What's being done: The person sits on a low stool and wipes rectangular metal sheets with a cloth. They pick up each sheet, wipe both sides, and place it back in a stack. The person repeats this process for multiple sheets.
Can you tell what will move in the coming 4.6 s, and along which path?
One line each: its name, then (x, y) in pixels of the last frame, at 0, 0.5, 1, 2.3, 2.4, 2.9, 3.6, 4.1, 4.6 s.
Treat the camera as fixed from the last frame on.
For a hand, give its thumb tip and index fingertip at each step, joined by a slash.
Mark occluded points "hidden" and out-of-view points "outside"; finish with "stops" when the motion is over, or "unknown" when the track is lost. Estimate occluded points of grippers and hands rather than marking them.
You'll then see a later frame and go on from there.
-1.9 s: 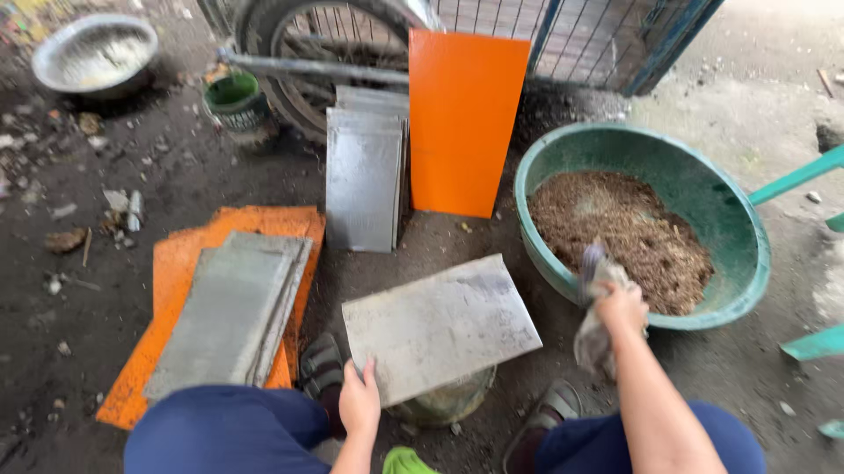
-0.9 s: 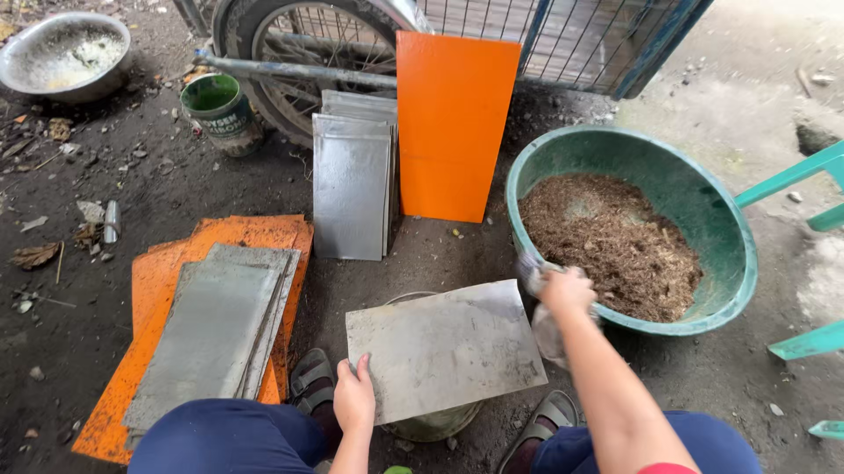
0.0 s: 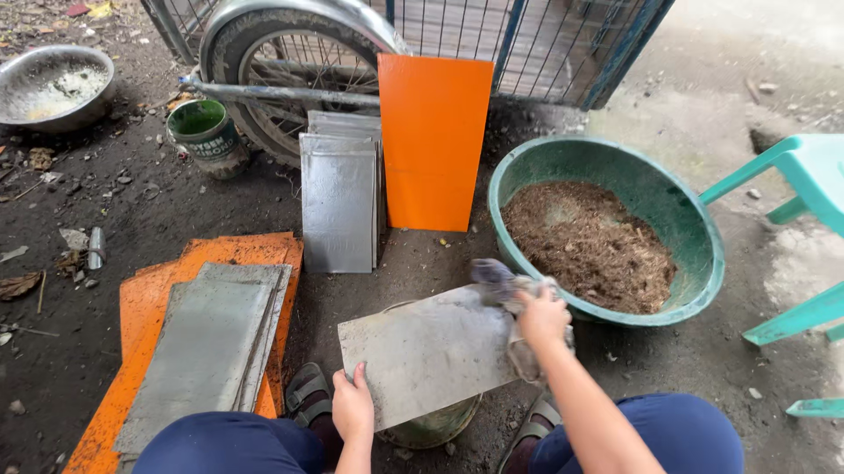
rectangular metal sheet: (435, 353) (426, 353) (410, 350) (432, 344) (434, 346) (440, 364) (440, 359) (438, 360) (443, 351)
gray and purple cloth: (525, 316) (425, 347) (557, 303) (531, 311) (536, 310) (385, 363) (532, 284) (485, 306) (409, 370)
left hand: (360, 356)/(345, 369) (367, 376)/(358, 389) (365, 409)/(367, 411) (380, 332)/(335, 322) (376, 348)/(337, 342) (355, 371)/(345, 373) (363, 364)/(361, 374) (364, 370)/(365, 376) (364, 365)/(363, 380)
right hand: (523, 306)/(516, 292) (433, 371)/(414, 351) (553, 298)/(544, 273) (530, 306)/(523, 276) (531, 303)/(523, 274) (381, 389)/(360, 355) (529, 282)/(525, 258) (475, 336)/(458, 305) (397, 401)/(389, 381)

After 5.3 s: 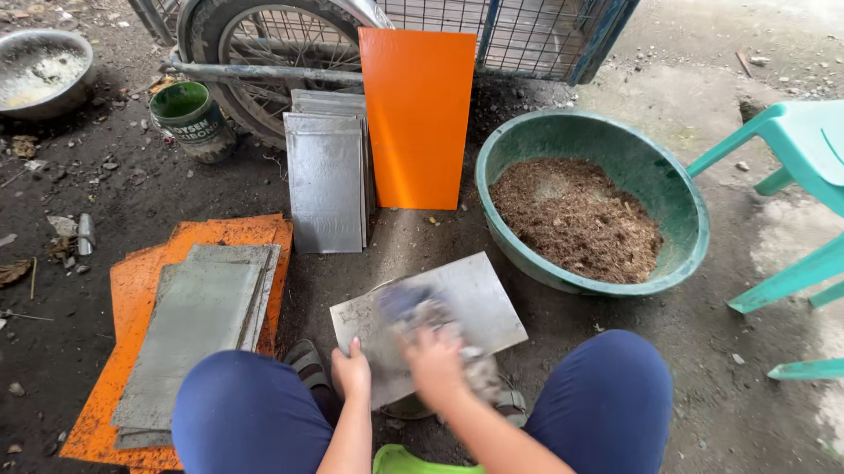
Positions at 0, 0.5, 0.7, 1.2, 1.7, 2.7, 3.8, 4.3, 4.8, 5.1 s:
rectangular metal sheet: (429, 327) (413, 324) (429, 311) (430, 323) (421, 326) (426, 321) (426, 324) (415, 314) (408, 324) (416, 322)
gray and purple cloth: (438, 336) (479, 271) (387, 323) (470, 269) (481, 268) (542, 333) (537, 299) (539, 279) (498, 278) (369, 331)
left hand: (353, 333)/(347, 350) (351, 329)/(341, 335) (352, 330)/(339, 334) (343, 331)/(344, 331) (340, 334)/(343, 338) (340, 328)/(335, 326) (345, 311)/(345, 315) (386, 379)/(403, 365) (320, 336)/(294, 327) (339, 358)/(354, 358)
right hand: (418, 361)/(398, 331) (457, 283)/(453, 278) (369, 339)/(373, 328) (442, 277)/(447, 271) (466, 282)/(465, 275) (532, 309)/(536, 290) (539, 271)/(541, 246) (549, 265)/(551, 237) (501, 279)/(493, 250) (372, 361)/(358, 340)

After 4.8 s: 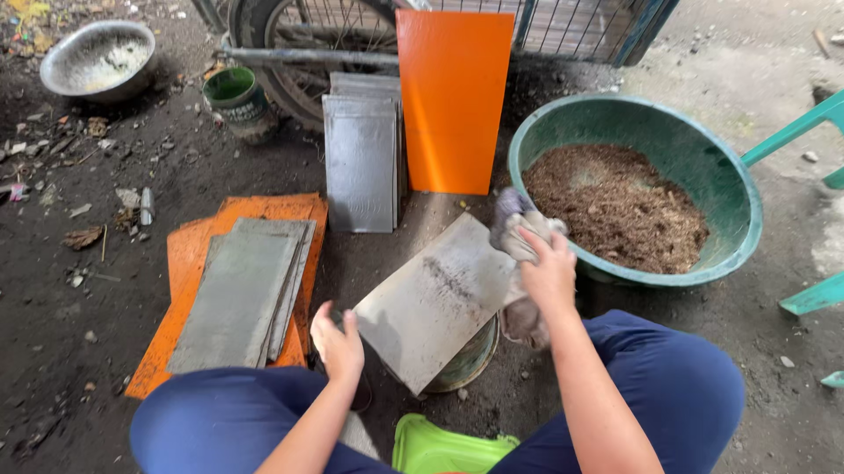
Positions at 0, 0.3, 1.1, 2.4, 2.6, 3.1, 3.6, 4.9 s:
gray and purple cloth: (525, 261) (395, 306) (602, 257) (417, 298) (425, 299) (491, 283) (540, 269) (584, 286)
left hand: (349, 307)/(325, 297) (366, 329)/(381, 331) (369, 326)/(371, 334) (374, 314)/(367, 328) (374, 310)/(366, 321) (379, 313)/(373, 329) (378, 311)/(372, 328) (425, 355)/(444, 375)
right hand: (527, 262)/(521, 232) (396, 333)/(385, 314) (577, 234)/(577, 223) (409, 318)/(394, 303) (429, 322)/(410, 309) (481, 309)/(476, 297) (529, 271)/(534, 262) (588, 266)/(580, 240)

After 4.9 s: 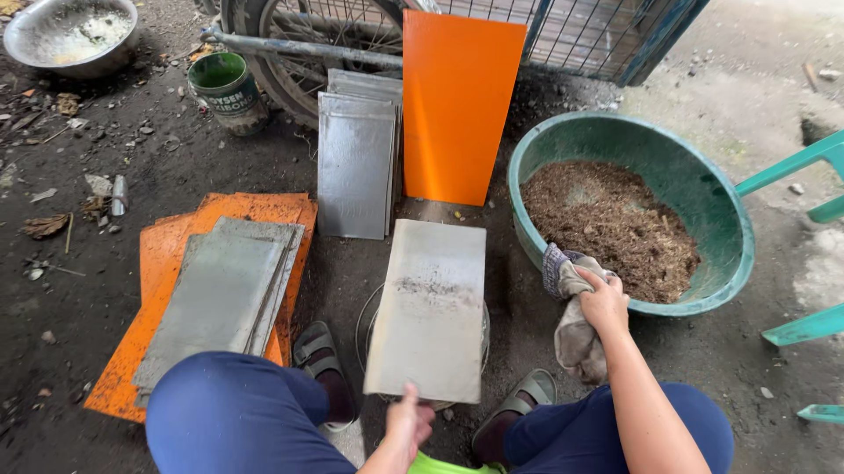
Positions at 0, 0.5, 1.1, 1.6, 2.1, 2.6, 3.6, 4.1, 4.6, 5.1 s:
rectangular metal sheet: (430, 308) (440, 315) (437, 318) (431, 332) (429, 333) (427, 334) (423, 334) (423, 334) (446, 309) (430, 322)
gray and purple cloth: (578, 309) (549, 301) (545, 296) (477, 271) (501, 273) (396, 310) (470, 243) (418, 184) (363, 268) (561, 283)
left hand: (413, 374)/(430, 395) (430, 261)/(422, 239) (399, 288)/(344, 269) (420, 380)/(397, 325) (399, 379)/(404, 329) (407, 378)/(397, 342) (446, 273)/(455, 274) (316, 266)/(263, 268) (334, 284)/(339, 283) (316, 302)/(321, 299)
right hand: (583, 290)/(576, 262) (555, 293)/(546, 264) (549, 294)/(543, 264) (473, 299)/(452, 270) (495, 291)/(491, 272) (369, 332)/(364, 319) (476, 265)/(482, 231) (425, 200)/(405, 177) (342, 293)/(329, 267) (578, 264)/(571, 238)

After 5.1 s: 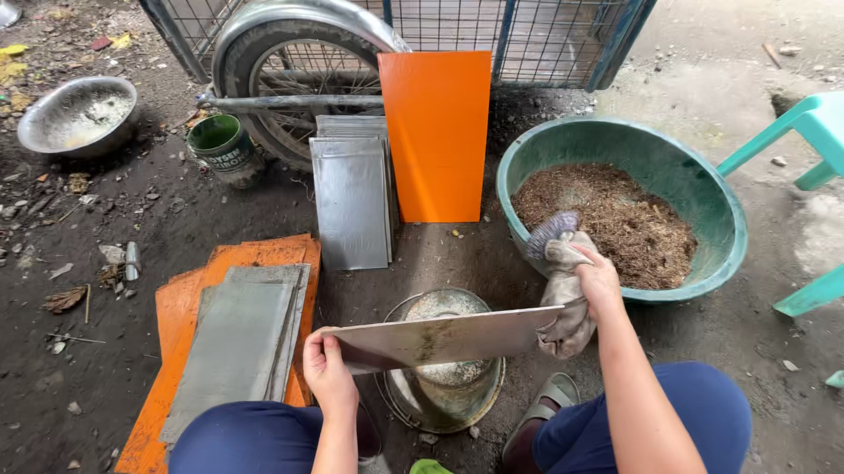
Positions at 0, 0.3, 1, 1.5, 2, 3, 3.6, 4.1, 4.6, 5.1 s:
rectangular metal sheet: (442, 338) (426, 338) (439, 297) (488, 274) (462, 292) (480, 282) (470, 278) (464, 272) (479, 288) (469, 287)
gray and purple cloth: (564, 283) (572, 296) (567, 277) (599, 201) (518, 212) (583, 194) (546, 206) (501, 254) (566, 198) (525, 338)
left hand: (329, 335)/(334, 331) (316, 343)/(318, 339) (323, 330)/(327, 330) (392, 324)/(371, 296) (485, 231)/(462, 229) (482, 234)/(462, 242) (468, 226)/(449, 237) (466, 234)/(448, 244) (478, 235)/(457, 245) (456, 242)/(436, 254)
right hand: (577, 263)/(566, 238) (587, 293)/(581, 258) (570, 267)/(552, 254) (544, 205)/(529, 194) (543, 201)/(531, 185) (602, 169)/(586, 150) (577, 207)/(573, 173) (501, 247)/(520, 216) (602, 174)/(597, 147) (521, 302)/(507, 286)

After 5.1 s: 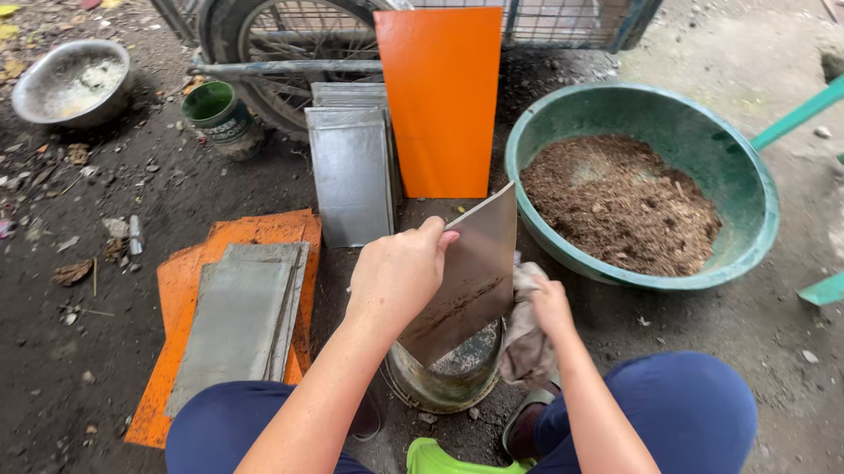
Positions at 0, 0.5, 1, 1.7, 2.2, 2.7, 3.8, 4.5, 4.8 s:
rectangular metal sheet: (464, 280) (424, 299) (363, 311) (428, 319) (442, 309) (447, 320) (473, 335) (458, 328) (462, 327)
gray and purple cloth: (527, 323) (505, 278) (538, 300) (484, 300) (403, 325) (594, 292) (497, 292) (550, 301) (441, 364)
left hand: (452, 233)/(430, 244) (378, 287)/(359, 299) (303, 320)/(284, 322) (363, 375)/(376, 357) (390, 366)/(391, 356) (390, 367)/(389, 357) (401, 364)/(405, 357) (389, 357)/(395, 355) (393, 366)/(399, 361)
right hand: (525, 285)/(511, 269) (490, 255)/(473, 242) (551, 282)/(540, 257) (499, 304)/(485, 287) (403, 342)/(378, 317) (579, 263)/(580, 244) (466, 300)/(480, 294) (539, 330)/(527, 310) (439, 398)/(418, 379)

